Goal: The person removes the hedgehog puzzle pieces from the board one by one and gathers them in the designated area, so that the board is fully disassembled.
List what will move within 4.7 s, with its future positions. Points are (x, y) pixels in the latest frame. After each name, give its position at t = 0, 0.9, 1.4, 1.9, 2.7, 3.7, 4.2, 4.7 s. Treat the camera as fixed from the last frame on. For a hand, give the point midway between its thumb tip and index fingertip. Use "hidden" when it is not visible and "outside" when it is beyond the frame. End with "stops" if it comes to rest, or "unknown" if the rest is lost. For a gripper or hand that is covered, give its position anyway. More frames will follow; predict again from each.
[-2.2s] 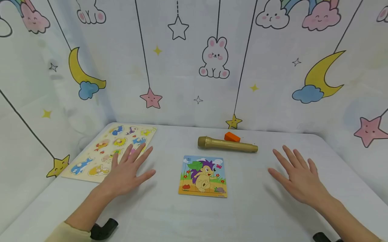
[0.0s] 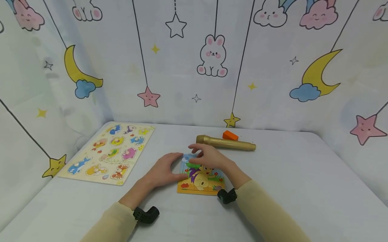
blue sky and green tree corner puzzle piece: (189, 161) (189, 161) (188, 161) (189, 161) (191, 159) (202, 155) (228, 158) (234, 161)
right hand: (190, 155) (189, 162) (189, 164) (190, 163) (188, 161) (204, 153) (227, 153) (233, 156)

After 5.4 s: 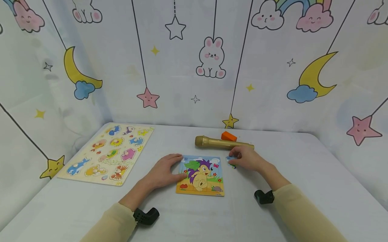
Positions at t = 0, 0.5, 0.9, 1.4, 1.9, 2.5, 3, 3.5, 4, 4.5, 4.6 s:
purple quills and green leaves puzzle piece: (201, 163) (201, 163) (201, 163) (201, 163) (201, 163) (201, 162) (201, 162) (200, 160) (201, 160) (218, 156) (226, 157)
right hand: (230, 161) (230, 161) (227, 156) (208, 157) (200, 163) (200, 165) (200, 163) (201, 160) (203, 157) (220, 153) (228, 153)

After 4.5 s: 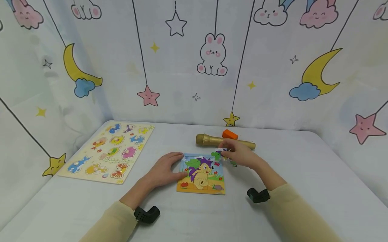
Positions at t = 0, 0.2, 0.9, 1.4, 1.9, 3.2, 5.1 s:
purple quills and green leaves puzzle piece: (219, 155) (227, 155) (246, 159) (247, 159) (246, 159) hidden (248, 160)
right hand: (221, 151) (230, 152) (249, 157) (250, 157) (248, 159) (222, 150) (214, 160)

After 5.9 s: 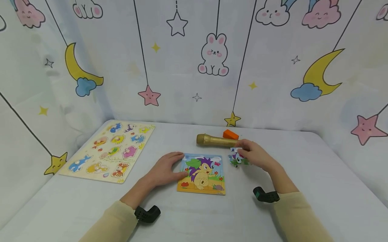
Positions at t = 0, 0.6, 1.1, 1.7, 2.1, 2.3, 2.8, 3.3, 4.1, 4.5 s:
cloud and pink butterfly corner puzzle piece: (236, 156) (262, 161) (266, 162) stops
right hand: (238, 150) (264, 156) (266, 159) (265, 157) (257, 149) (249, 147) (220, 150) (200, 157) (194, 168) (192, 172)

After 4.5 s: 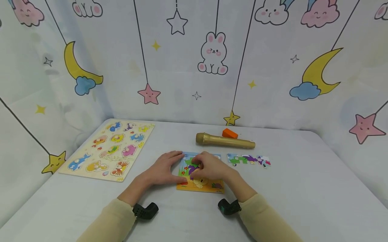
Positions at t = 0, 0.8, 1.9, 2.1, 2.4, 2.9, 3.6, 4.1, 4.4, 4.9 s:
red flowers and purple quills puzzle piece: (187, 171) (188, 170) (188, 169) (189, 168) (195, 162) (220, 159) (235, 171) stops
right hand: (192, 170) (192, 168) (193, 165) (194, 164) (200, 158) (224, 156) (238, 169) (239, 171) (240, 169) (227, 162)

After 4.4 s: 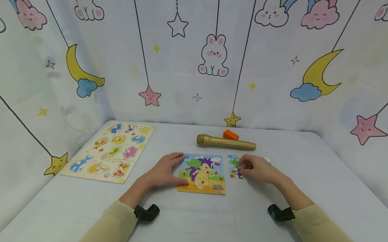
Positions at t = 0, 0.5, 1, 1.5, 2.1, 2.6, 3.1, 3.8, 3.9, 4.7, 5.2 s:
tan hedgehog body puzzle piece: (202, 173) (202, 173) (202, 173) (202, 173) (203, 171) (203, 169) (205, 168) (239, 168) (243, 169) (257, 176) (255, 176)
right hand: (241, 171) (228, 163) (207, 168) (203, 173) (203, 170) (203, 164) (208, 160) (240, 159) (245, 160) (255, 168) (253, 171)

